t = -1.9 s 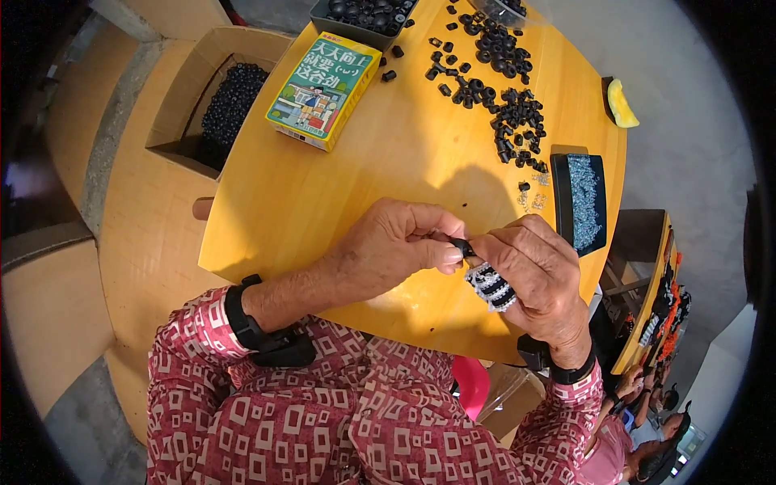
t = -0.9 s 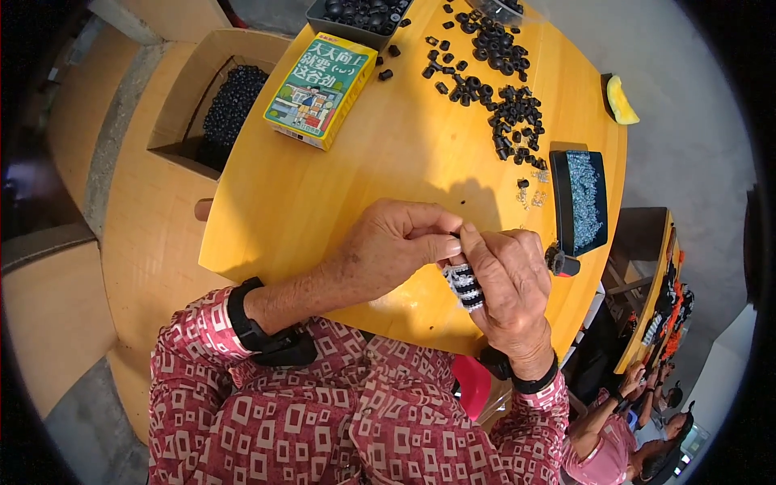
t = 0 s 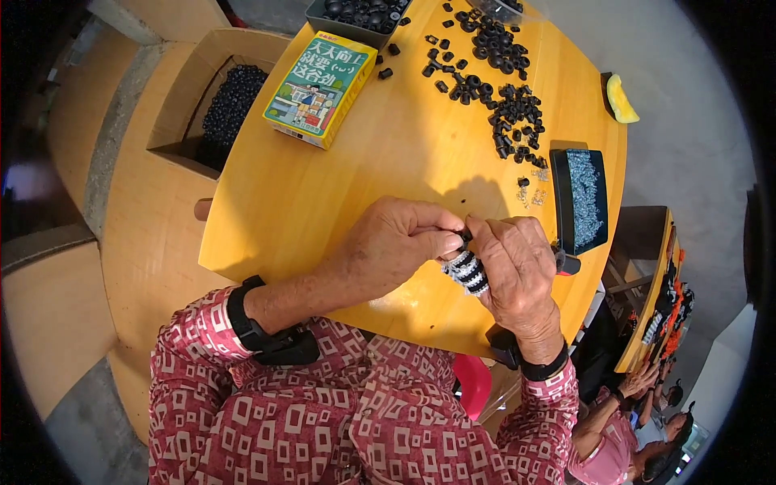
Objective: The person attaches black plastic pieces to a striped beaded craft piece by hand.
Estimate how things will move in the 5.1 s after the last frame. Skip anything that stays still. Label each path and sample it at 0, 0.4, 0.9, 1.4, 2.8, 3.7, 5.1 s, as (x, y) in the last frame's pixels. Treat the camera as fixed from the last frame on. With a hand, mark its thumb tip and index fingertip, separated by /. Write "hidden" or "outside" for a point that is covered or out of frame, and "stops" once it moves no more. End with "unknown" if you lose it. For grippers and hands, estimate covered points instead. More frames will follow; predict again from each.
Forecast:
left hand: (452, 243)/(460, 236) (449, 246)/(456, 240) (452, 248)/(458, 242) (455, 250)/(457, 244) (450, 254)/(441, 254) (449, 263)/(444, 256) (455, 253)/(463, 235)
right hand: (477, 258)/(478, 218) (479, 254)/(477, 219) (480, 258)/(477, 226) (484, 257)/(481, 224) (481, 264)/(477, 241) (477, 267)/(477, 245) (545, 422)/(553, 373)

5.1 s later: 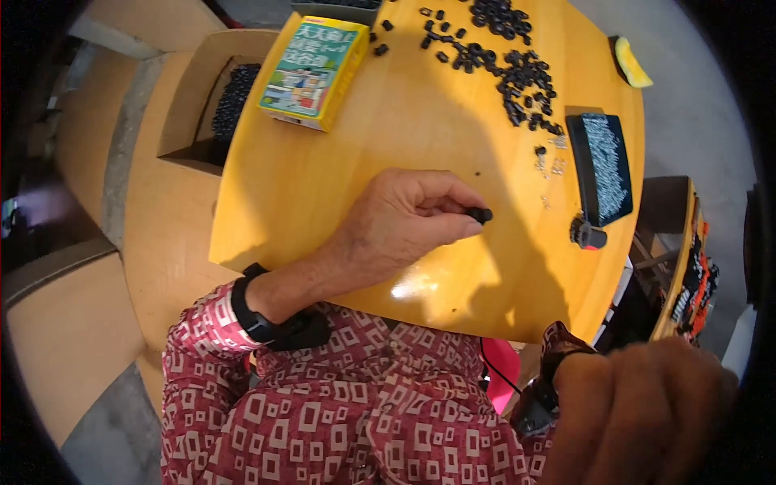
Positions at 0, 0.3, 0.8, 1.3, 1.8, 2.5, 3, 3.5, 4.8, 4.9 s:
small black plastic piece: (479, 215) (477, 212) (476, 211) (481, 215) (486, 219) (479, 219) (480, 210) (466, 206) (481, 208) (479, 208)
left hand: (472, 231)/(479, 211) (468, 228)/(474, 206) (467, 224)/(475, 206) (470, 230)/(477, 218) (468, 234)/(469, 228) (467, 230)/(458, 226) (467, 223)/(472, 219) stops
right hand: (572, 417)/(581, 358) (526, 373)/(548, 311) (478, 253)/(509, 184) (495, 236)/(494, 195) (499, 237)/(497, 198) (493, 234)/(502, 229) (518, 277)/(517, 220) (635, 370)/(651, 280) (631, 349)/(657, 148) (641, 354)/(676, 175)

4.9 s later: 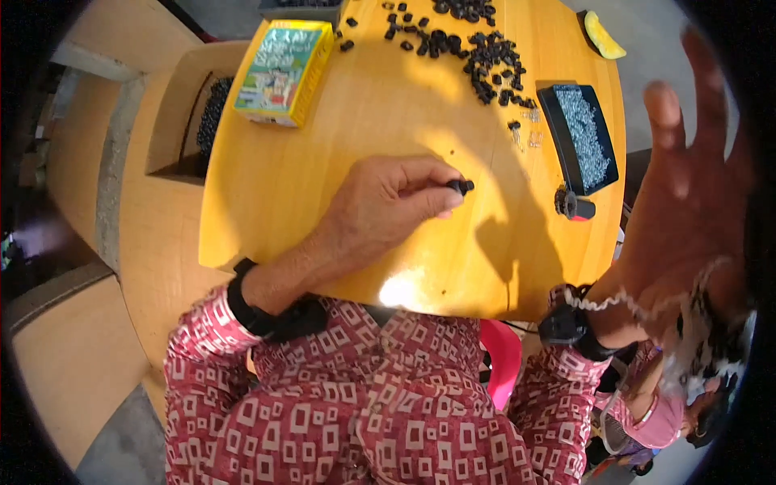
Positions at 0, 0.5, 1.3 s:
small black plastic piece: (461, 187) (476, 178) (459, 187)
right hand: (634, 311)/(647, 124) (652, 230)/(661, 79) (488, 215)/(473, 180)

